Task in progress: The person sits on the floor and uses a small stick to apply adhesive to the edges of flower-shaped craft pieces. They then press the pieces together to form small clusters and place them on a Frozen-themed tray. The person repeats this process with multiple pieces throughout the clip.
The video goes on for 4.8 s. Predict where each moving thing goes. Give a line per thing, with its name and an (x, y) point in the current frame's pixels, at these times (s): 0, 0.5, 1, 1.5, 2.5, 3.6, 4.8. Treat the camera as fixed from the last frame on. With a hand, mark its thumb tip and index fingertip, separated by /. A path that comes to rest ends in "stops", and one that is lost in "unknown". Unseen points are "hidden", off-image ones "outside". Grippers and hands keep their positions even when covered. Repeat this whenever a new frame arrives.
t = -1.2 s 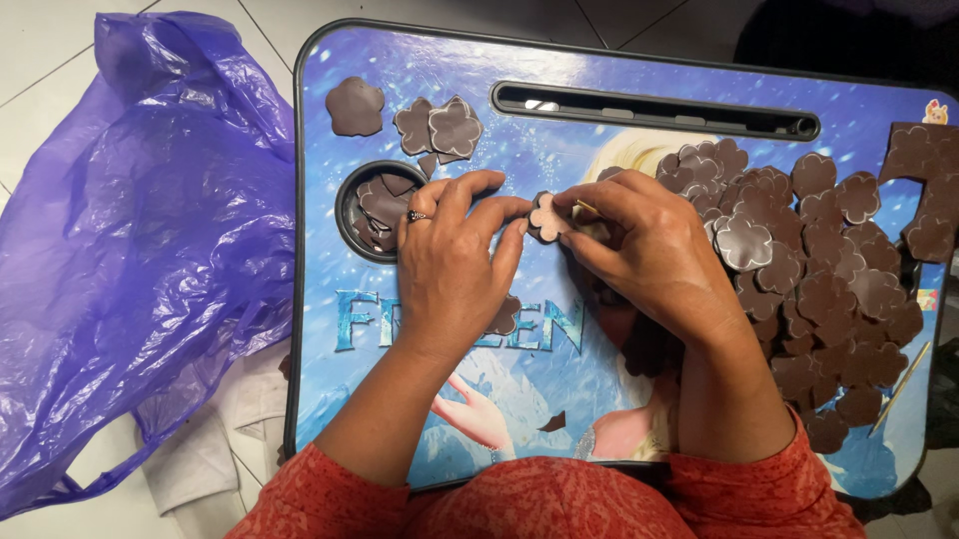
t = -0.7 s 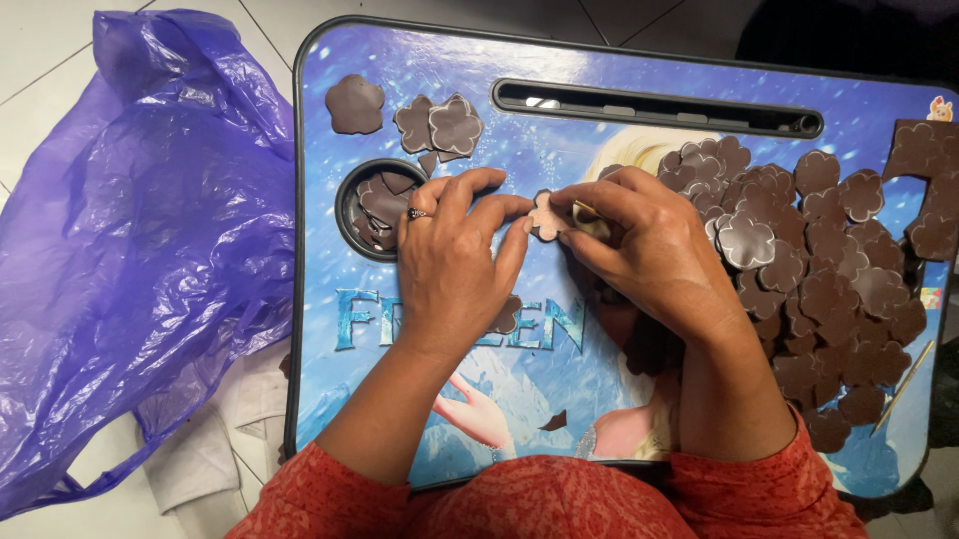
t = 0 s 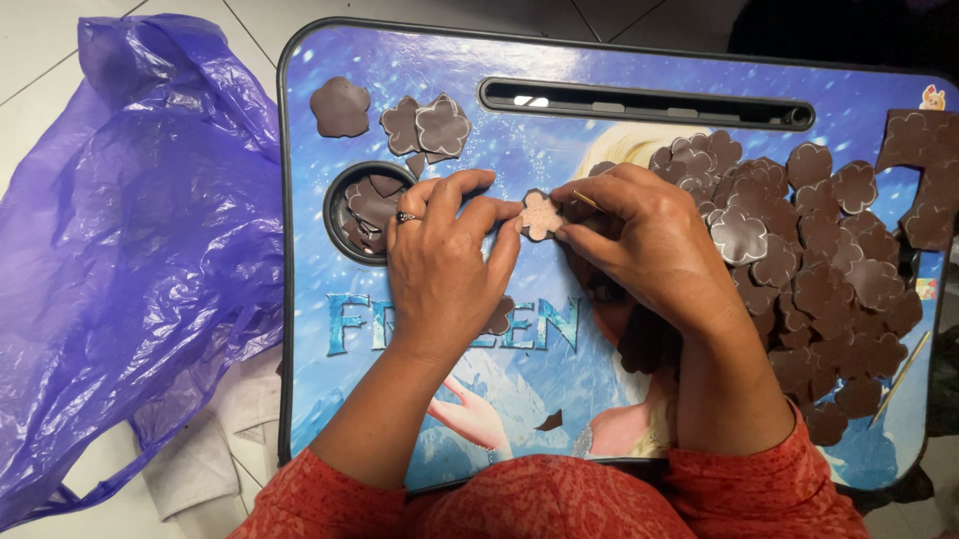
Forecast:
flower piece with pale pink back: (538, 216) (574, 195) (630, 127) (678, 111) (551, 208) (545, 229) (560, 232)
thin wooden stick: (586, 201) (633, 201) (687, 142) (760, 130) (611, 175) (596, 191) (606, 207)
brown flower cutout: hidden (532, 159) (515, 178) hidden hidden hidden hidden
brown flower cutout: (604, 175) (604, 175) (604, 175) (604, 175) (538, 228) stops
left hand: (516, 225)/(512, 214) (551, 254)/(537, 174) (552, 290)/(535, 208) (474, 352)/(477, 310) (532, 257)/(512, 204) (527, 255)/(523, 217) (539, 249)/(519, 232)
right hand: (565, 231)/(562, 193) (598, 205)/(613, 196) (647, 140)/(664, 137) (691, 122)/(705, 93) (580, 202)/(575, 180) (565, 223)/(567, 215) (586, 243)/(588, 215)

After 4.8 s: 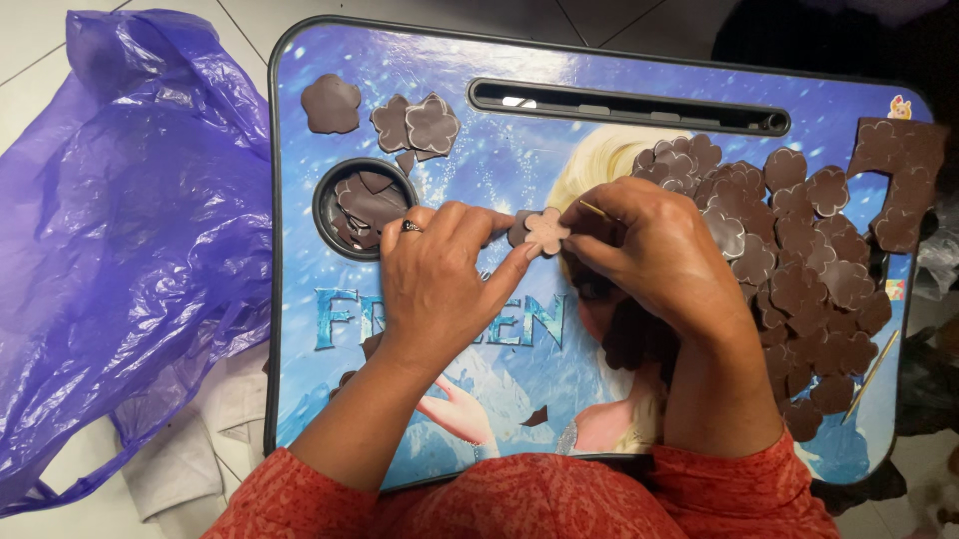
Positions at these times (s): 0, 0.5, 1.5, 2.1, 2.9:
left hand: (525, 246)/(505, 230) (503, 242)/(504, 229) (516, 243)/(504, 236) stops

